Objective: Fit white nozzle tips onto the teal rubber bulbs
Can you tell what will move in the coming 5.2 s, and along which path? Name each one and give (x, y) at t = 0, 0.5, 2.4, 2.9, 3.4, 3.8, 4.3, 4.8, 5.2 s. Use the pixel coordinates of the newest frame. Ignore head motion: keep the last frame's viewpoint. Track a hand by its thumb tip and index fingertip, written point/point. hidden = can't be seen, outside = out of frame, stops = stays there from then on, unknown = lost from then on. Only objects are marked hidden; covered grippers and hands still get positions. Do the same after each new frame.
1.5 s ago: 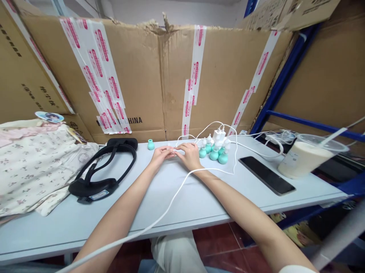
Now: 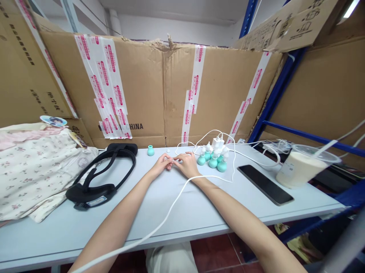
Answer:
teal rubber bulb: (151, 151) (151, 151) (151, 151) (151, 151) (151, 151) (151, 151) (151, 151) (150, 151) (160, 154)
clear plastic nozzle collar: (168, 150) (168, 150) (169, 156) (170, 157) (170, 158) stops

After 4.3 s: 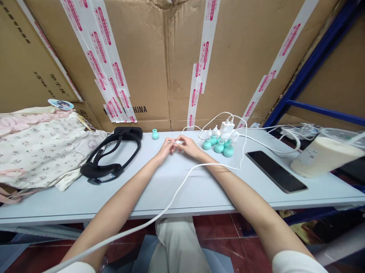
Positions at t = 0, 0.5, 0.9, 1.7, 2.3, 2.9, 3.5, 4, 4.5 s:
teal rubber bulb: (155, 135) (154, 135) (164, 138) (168, 141) (170, 147) (170, 147) (169, 146) (172, 140) (179, 144)
white nozzle tip: (180, 142) (182, 140) (179, 142) (182, 139) (180, 147) (180, 146) (179, 145) (178, 126) (173, 129)
clear plastic nozzle collar: (176, 142) (179, 140) (176, 141) (179, 139) (176, 147) (176, 146) (176, 145) (176, 131) (175, 135)
left hand: (175, 138)/(173, 142) (160, 135)/(153, 129) (163, 142)/(164, 137) (174, 145)/(171, 140) (177, 149)/(176, 148) (178, 148)/(176, 147) (177, 148)/(174, 146) (167, 133)/(174, 133) (159, 128)/(168, 129)
right hand: (173, 146)/(174, 143) (175, 142)/(176, 140) (173, 144)/(173, 141) (178, 140)/(178, 139) (178, 148)/(185, 151) (180, 147)/(185, 151) (177, 146)/(182, 151) (174, 136)/(174, 133) (174, 146)/(175, 143)

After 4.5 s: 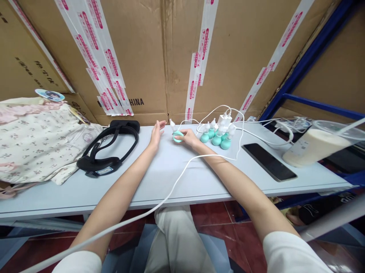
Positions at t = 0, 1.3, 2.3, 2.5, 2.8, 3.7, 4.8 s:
teal rubber bulb: (177, 136) (172, 142) (213, 139) (214, 138) hidden hidden hidden
white nozzle tip: (171, 122) (173, 131) hidden hidden hidden hidden hidden
clear plastic nozzle collar: (173, 127) (173, 135) hidden hidden hidden hidden hidden
left hand: (157, 121)/(166, 121) (155, 118)/(163, 121) (157, 123)/(162, 127) (157, 123)/(161, 127) (156, 124)/(160, 125) (160, 127)/(159, 125) (163, 142)/(159, 146)
right hand: (172, 138)/(174, 136) (169, 143)/(166, 140) (209, 139)/(213, 135) (211, 137)/(213, 133) (210, 139)/(217, 127) (217, 132)/(220, 123) (181, 127)/(180, 128)

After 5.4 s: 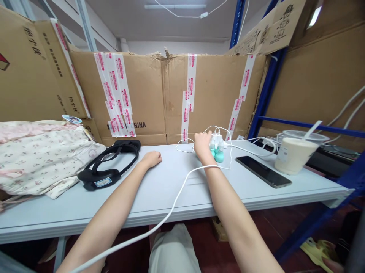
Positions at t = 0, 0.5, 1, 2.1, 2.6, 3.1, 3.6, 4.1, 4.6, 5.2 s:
teal rubber bulb: (177, 152) (159, 152) (161, 153) hidden hidden hidden hidden (156, 147) (155, 150) (155, 154)
clear plastic nozzle collar: (180, 147) (164, 149) (166, 150) hidden hidden hidden hidden (159, 144) (159, 144) (160, 150)
white nozzle tip: (182, 145) (168, 148) (170, 149) (170, 150) hidden hidden hidden hidden hidden hidden
left hand: (161, 158)/(159, 162) (166, 154)/(164, 154) (168, 154)/(165, 150) (162, 146)/(161, 137) (169, 150)/(170, 146) (171, 151)/(172, 148) (161, 155)/(152, 152) (157, 150)/(155, 149) (159, 142)/(162, 146) (159, 147)/(161, 151)
right hand: (200, 140)/(197, 142) (165, 149)/(166, 147) (169, 147)/(170, 147) (171, 145)/(168, 146) (170, 148)/(168, 149) (169, 150)/(167, 150) (170, 146)/(168, 144) (171, 146)/(173, 138) (162, 143)/(161, 142) (161, 145)/(161, 147)

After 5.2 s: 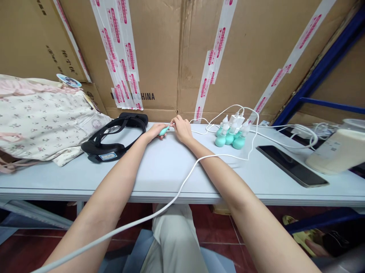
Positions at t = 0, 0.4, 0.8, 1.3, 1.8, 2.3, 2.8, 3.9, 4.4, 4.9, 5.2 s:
teal rubber bulb: (164, 131) (164, 130) (163, 131) (163, 131) (163, 131) (165, 130) (163, 131) (161, 124) (164, 121) (163, 120) (159, 117)
clear plastic nozzle collar: (169, 127) (169, 127) (168, 127) (169, 128) (169, 128) (170, 125) (168, 125) (163, 117) (168, 117) stops
left hand: (169, 124)/(170, 129) (169, 124)/(170, 128) (169, 124)/(170, 129) (170, 124)/(171, 129) (169, 125)/(170, 130) (169, 124)/(170, 128) (168, 124)/(167, 129) (163, 116)/(164, 121) (168, 122)/(165, 120) (166, 121)/(164, 122) (163, 117)/(161, 119)
right hand: (172, 122)/(171, 124) (172, 121)/(171, 123) (174, 119)/(173, 120) (171, 123)/(171, 124) (171, 124)/(171, 125) (173, 121)/(172, 122) (185, 112)/(182, 113) (169, 123)/(171, 125) (172, 112)/(172, 113) (164, 114)/(166, 115) (168, 117)/(167, 116)

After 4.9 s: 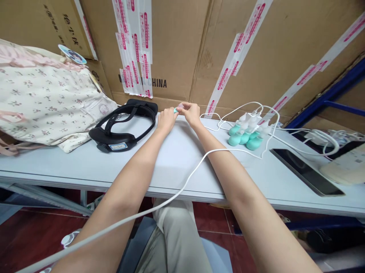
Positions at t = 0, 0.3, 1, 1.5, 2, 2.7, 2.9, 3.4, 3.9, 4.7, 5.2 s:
clear plastic nozzle collar: (180, 108) (181, 109) (177, 113) stops
left hand: (178, 112)/(175, 113) (176, 107)/(173, 109) (173, 115)/(173, 111) (171, 115)/(167, 112) (171, 113)/(168, 111) (171, 114)/(167, 112) (170, 116)/(168, 114) (169, 119)/(166, 108) (167, 120)/(163, 110) stops
right hand: (177, 104)/(178, 105) (180, 109)/(179, 107) (175, 114)/(173, 112) (177, 116)/(177, 105) (189, 116)/(185, 109) (194, 118)/(197, 111) (191, 120)/(193, 116) (190, 118)/(190, 117) (184, 118)/(182, 119) stops

